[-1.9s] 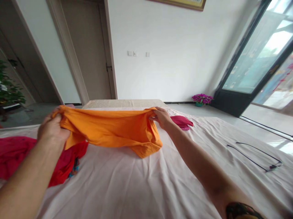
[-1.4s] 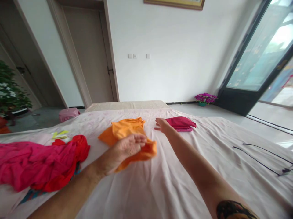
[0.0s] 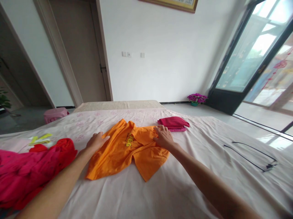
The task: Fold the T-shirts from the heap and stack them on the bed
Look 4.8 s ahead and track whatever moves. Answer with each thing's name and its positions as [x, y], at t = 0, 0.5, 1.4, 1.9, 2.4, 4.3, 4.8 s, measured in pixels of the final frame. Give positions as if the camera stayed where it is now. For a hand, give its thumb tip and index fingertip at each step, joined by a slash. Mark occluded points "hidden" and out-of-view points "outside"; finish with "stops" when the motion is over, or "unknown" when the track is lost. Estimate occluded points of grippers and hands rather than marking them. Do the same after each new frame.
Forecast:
orange T-shirt: [128, 149] [117, 148] [116, 143] [112, 156] [117, 155] [116, 150] [115, 143]
left hand: [109, 136]/[106, 135] [81, 129]/[83, 126] [75, 148]/[74, 139] [74, 151]/[72, 151] [94, 137]/[92, 134] [61, 193]/[74, 183] [66, 156]/[67, 155]
right hand: [154, 138]/[154, 129] [152, 122]/[151, 124] [162, 150]/[156, 152] [163, 138]/[158, 139] [138, 125]/[136, 122] [164, 167]/[163, 166] [165, 126]/[165, 130]

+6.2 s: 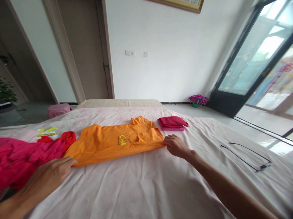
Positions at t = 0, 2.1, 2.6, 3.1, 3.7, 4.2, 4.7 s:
orange T-shirt: [117, 142] [115, 148] [119, 148] [123, 148] [122, 149] [116, 150] [116, 147]
right hand: [169, 144]/[163, 145] [140, 137]/[140, 131] [140, 137]/[140, 131] [143, 134]/[141, 131] [155, 128]/[154, 120] [150, 125]/[147, 125] [158, 125]/[157, 124]

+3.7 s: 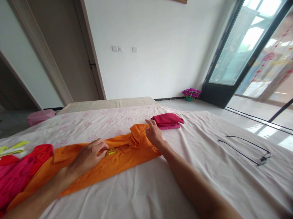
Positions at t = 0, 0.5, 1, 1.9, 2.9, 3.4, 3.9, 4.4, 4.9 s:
orange T-shirt: [110, 159] [104, 160] [103, 158] [106, 159] [108, 158] [107, 158] stops
heap of pink and red clothes: [19, 173] [19, 173] [19, 173] [19, 173] [19, 173] outside outside outside outside
left hand: [106, 150]/[107, 150] [62, 160]/[70, 154] [43, 148]/[48, 146] [49, 160]/[58, 159] [80, 149]/[81, 143] [30, 168]/[37, 162] [25, 164]/[36, 159] [80, 162]/[79, 150] [73, 158]/[70, 152]
right hand: [148, 129]/[146, 121] [142, 126]/[139, 126] [150, 125]/[150, 124] [154, 127]/[153, 128] [140, 131]/[139, 125] [135, 142]/[134, 134] [135, 142]/[134, 134] [132, 145]/[133, 136] [148, 145]/[144, 141]

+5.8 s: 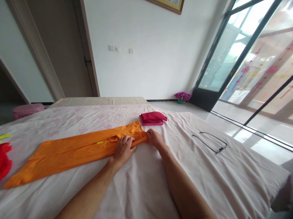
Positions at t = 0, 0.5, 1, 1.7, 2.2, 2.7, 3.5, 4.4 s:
left hand: [135, 146]/[135, 141] [131, 140]/[131, 144] [130, 143]/[133, 144] [134, 142]/[134, 135] [134, 139]/[135, 140] [126, 135]/[125, 132] [73, 144]/[74, 136] [64, 144]/[66, 141]
right hand: [148, 134]/[147, 135] [151, 142]/[150, 140] [154, 135]/[151, 134] [151, 135]/[147, 134] [146, 136]/[142, 134] [136, 139]/[134, 133] [137, 139]/[135, 134] [111, 136]/[112, 138]

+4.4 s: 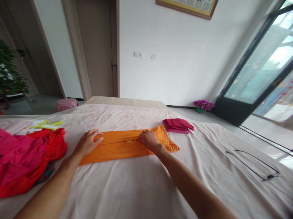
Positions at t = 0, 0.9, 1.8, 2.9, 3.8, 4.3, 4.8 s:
orange T-shirt: [125, 145] [125, 145] [127, 144] hidden [134, 143] stops
left hand: [102, 138]/[102, 135] [101, 140]/[101, 132] [87, 140]/[79, 143] unknown
right hand: [141, 137]/[141, 140] [149, 137]/[147, 132] [156, 134]/[158, 128] [143, 135]/[140, 133] [117, 136]/[120, 136] unknown

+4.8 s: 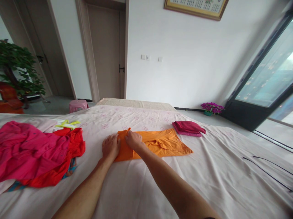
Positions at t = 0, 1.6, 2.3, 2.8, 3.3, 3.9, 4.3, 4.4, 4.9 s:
orange T-shirt: [147, 145] [162, 145] [146, 144] [145, 141] [145, 141] [143, 144] [145, 143] [147, 142] [161, 144]
right hand: [126, 136]/[128, 136] [175, 133]/[178, 136] [161, 130]/[160, 126] [152, 135]/[154, 129] [154, 137]/[156, 130] [146, 142]/[146, 134] [145, 144]/[144, 135] [145, 144]/[144, 135] [159, 127]/[153, 131]

